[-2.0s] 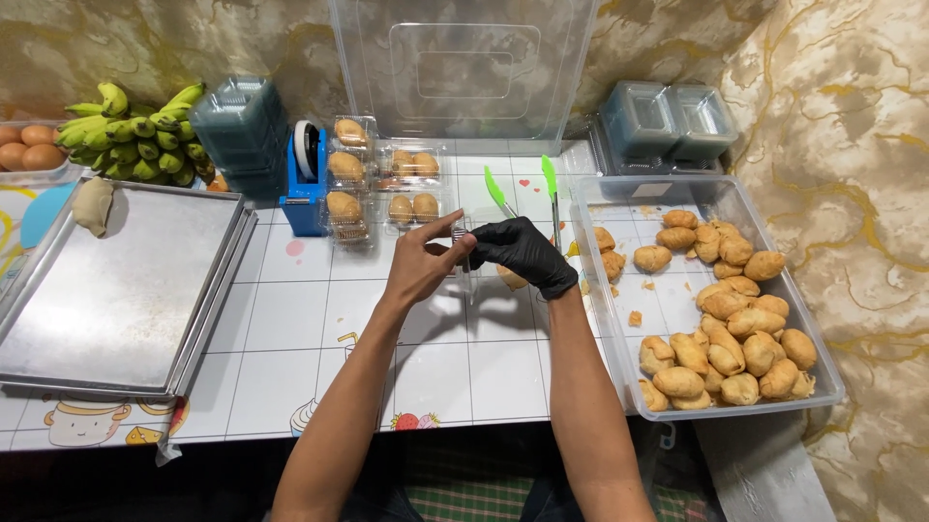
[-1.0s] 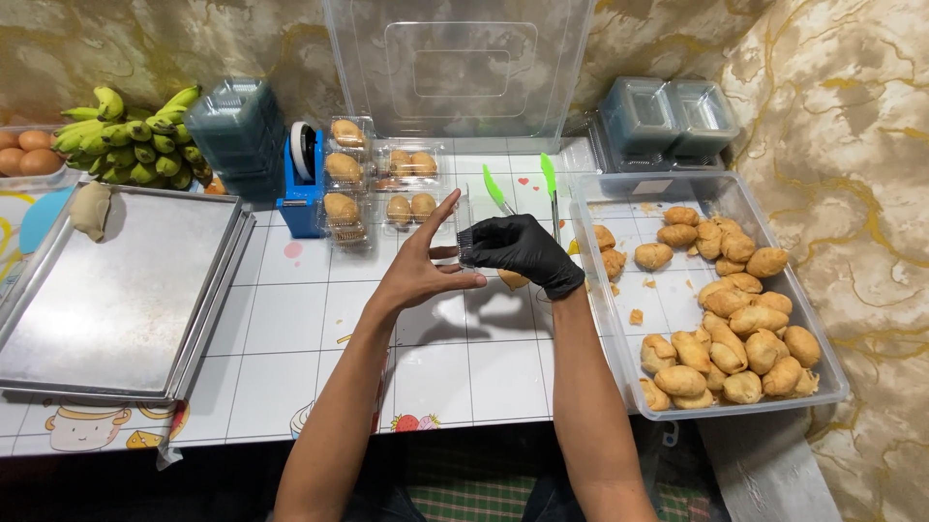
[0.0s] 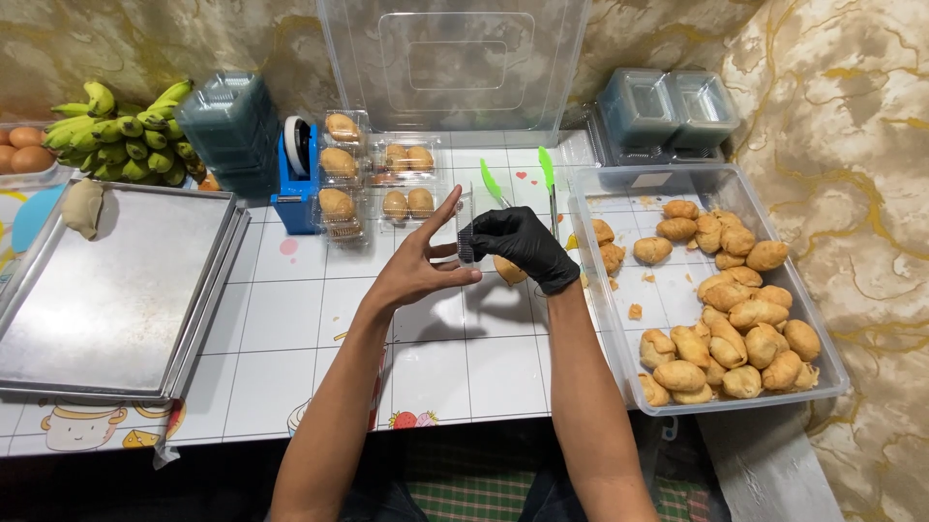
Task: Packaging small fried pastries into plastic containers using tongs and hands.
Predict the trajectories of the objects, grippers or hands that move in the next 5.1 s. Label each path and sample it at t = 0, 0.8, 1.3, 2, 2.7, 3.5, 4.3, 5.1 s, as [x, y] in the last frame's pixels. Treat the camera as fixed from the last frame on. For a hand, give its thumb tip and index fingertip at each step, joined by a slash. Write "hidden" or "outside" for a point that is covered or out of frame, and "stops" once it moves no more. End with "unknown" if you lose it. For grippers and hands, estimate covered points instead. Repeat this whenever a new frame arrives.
clear plastic clamshell container: [466, 246] [464, 243] [466, 246] [468, 253] [464, 252] [460, 247] [443, 246] [455, 264]
clear plastic clamshell container: [470, 246] [469, 243] [471, 246] [473, 253] [470, 252] [468, 247] [461, 247] [503, 253]
left hand: [481, 283]/[459, 188] [472, 270]/[455, 188] [476, 251]/[444, 181] [472, 247]/[458, 197] [465, 238]/[456, 201] [453, 230]/[445, 195] [415, 209]/[442, 188] [444, 236]/[437, 188]
right hand: [471, 244]/[465, 238] [474, 252]/[466, 234] [473, 253]/[468, 231] [475, 247]/[467, 223] [480, 273]/[462, 226] [491, 250]/[478, 209] [460, 225]/[457, 208] [504, 207]/[509, 203]

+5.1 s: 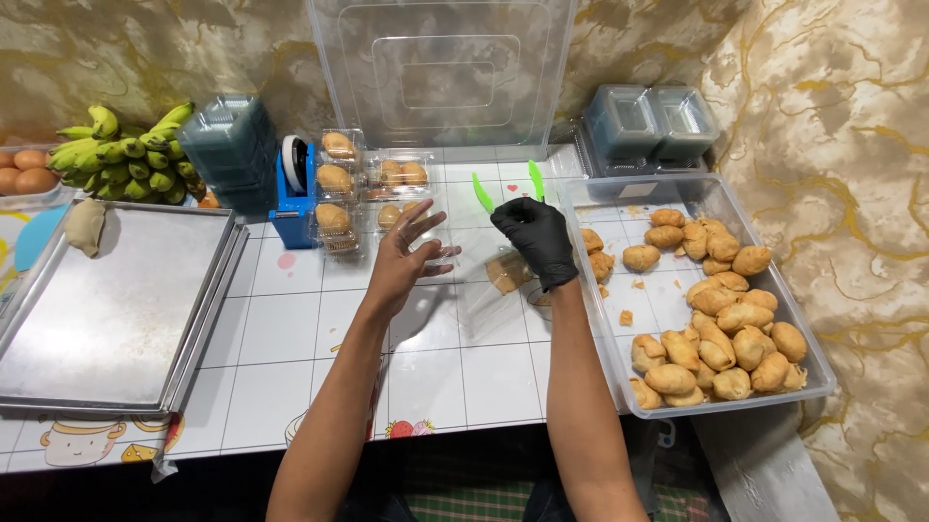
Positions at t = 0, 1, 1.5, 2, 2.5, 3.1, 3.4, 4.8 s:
clear plastic clamshell container: [447, 273] [452, 274] [451, 274] [450, 272] [450, 272] [450, 273] [449, 278] [474, 277]
clear plastic clamshell container: [493, 261] [643, 92] [650, 114] stops
right hand: [494, 217]/[499, 213] [698, 104]/[689, 117] [703, 121]/[696, 130] [698, 127]/[707, 143] [614, 121]/[645, 98] [611, 113]/[642, 83] [500, 186]/[506, 175] [472, 221]/[464, 210]

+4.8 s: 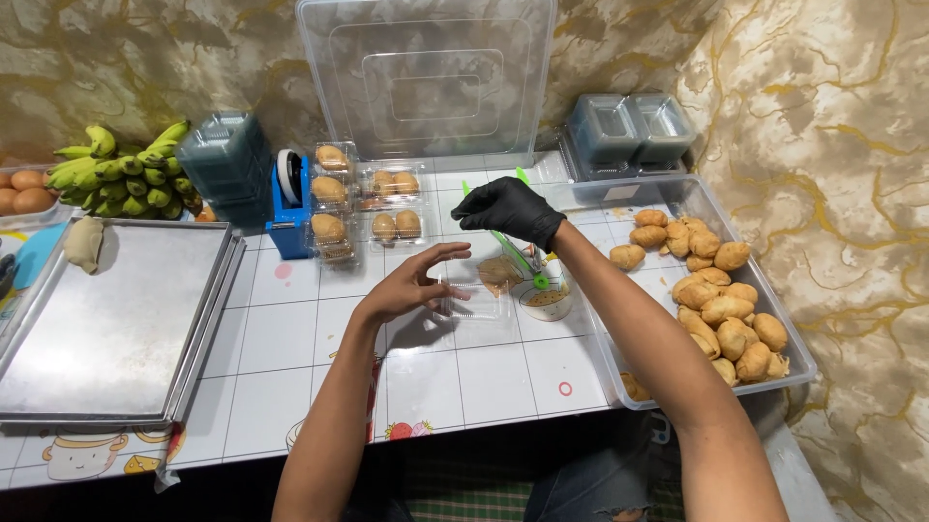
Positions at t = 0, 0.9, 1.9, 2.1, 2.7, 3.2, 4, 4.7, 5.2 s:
green-tipped metal tongs: [518, 251] [509, 226] [552, 177] [549, 179] [643, 188] [719, 214] [712, 218] [696, 209] [690, 211]
clear plastic clamshell container: [467, 278] [446, 271] [442, 262] stops
oval golden fried pastry: [647, 236] [647, 236] [647, 236] [647, 236] [647, 236] [647, 236] [647, 233] [626, 220] [627, 226]
left hand: [445, 292]/[463, 242] [428, 271]/[431, 220] [436, 262]/[429, 217] [436, 262]/[430, 218] [435, 262]/[430, 219] [435, 262]/[430, 217] [436, 264]/[432, 219] [430, 242]/[436, 221] [431, 243]/[437, 223]
right hand: [464, 226]/[456, 215] [501, 252]/[518, 242] [568, 168]/[546, 198] [558, 178]/[542, 203] [635, 220]/[639, 182] [729, 230]/[712, 193] [727, 231]/[705, 201] [708, 222]/[690, 192] [697, 218]/[675, 194]

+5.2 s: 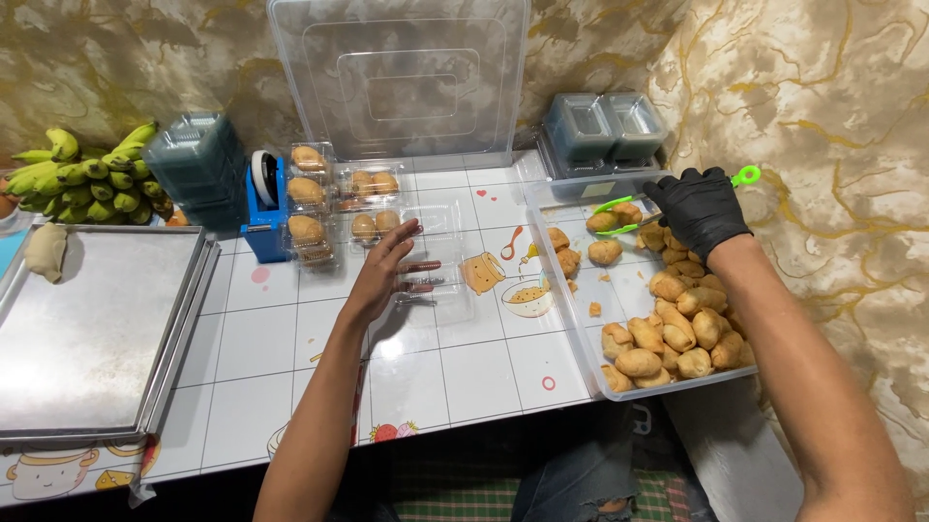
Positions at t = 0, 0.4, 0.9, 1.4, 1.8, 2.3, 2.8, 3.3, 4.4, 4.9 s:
green-tipped metal tongs: [662, 204] [657, 194] [583, 191] [488, 246] [473, 246] [506, 236] [495, 243] [583, 191] [665, 227] [664, 215]
clear plastic clamshell container: [430, 262] [430, 263] [436, 269] [445, 275] [444, 276] [435, 267] stops
oval golden fried pastry: [602, 222] [593, 212] [510, 216] [434, 284] [423, 284] stops
right hand: [669, 213]/[648, 190] [668, 200]/[646, 179] [587, 210]/[565, 170] [509, 251]/[468, 229] [496, 243]/[454, 229] [519, 241]/[485, 219] [510, 248]/[475, 228] [589, 214]/[572, 169] [677, 242]/[652, 207] [682, 213]/[651, 202]

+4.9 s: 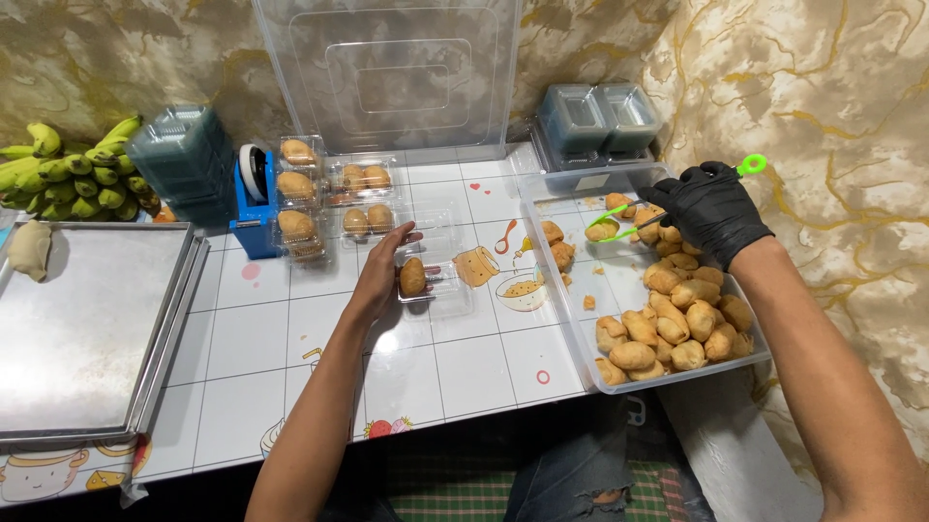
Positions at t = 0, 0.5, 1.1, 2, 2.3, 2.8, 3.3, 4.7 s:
green-tipped metal tongs: [659, 207] [556, 202] [479, 235] [565, 189] [532, 183] [487, 207] stops
oval golden fried pastry: [602, 229] [500, 236] [439, 280] [433, 277] [431, 275] [436, 274] [435, 273] [438, 260]
left hand: [397, 230]/[414, 223] [400, 232]/[415, 225] [403, 234]/[417, 227] [400, 235]/[414, 226] [398, 233]/[413, 224] [393, 233]/[408, 224] [392, 229]/[407, 221] [387, 233]/[372, 198]
right hand: [677, 206]/[646, 194] [575, 206]/[538, 188] [502, 228]/[459, 217] [563, 215]/[574, 203] [524, 205]/[541, 200] [493, 222]/[492, 223] [487, 220]/[486, 219] [442, 230]/[434, 229]

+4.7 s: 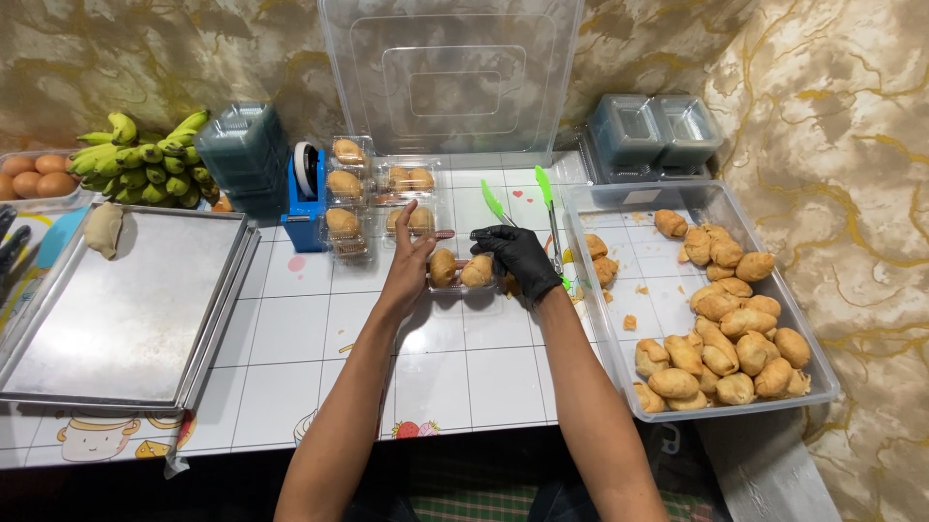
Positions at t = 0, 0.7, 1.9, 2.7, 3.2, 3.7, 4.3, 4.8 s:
oval golden fried pastry: [441, 267] [445, 261] [447, 253] [449, 250] [455, 257] [456, 262] stops
oval golden fried pastry: [478, 270] [477, 264] [475, 255] [475, 248] [481, 261] stops
left hand: [428, 238]/[416, 202] [441, 244]/[442, 223] [447, 252]/[443, 229] [455, 254]/[436, 232] [463, 271]/[447, 244] [463, 272]/[439, 251] [451, 274]/[426, 263] [448, 269]/[423, 287]
right hand: [483, 239]/[474, 236] [485, 237]/[474, 220] [503, 226]/[482, 218] [488, 242]/[479, 225] [483, 250]/[480, 249] [480, 257]/[484, 247] [473, 262]/[491, 232] [475, 256]/[496, 236]

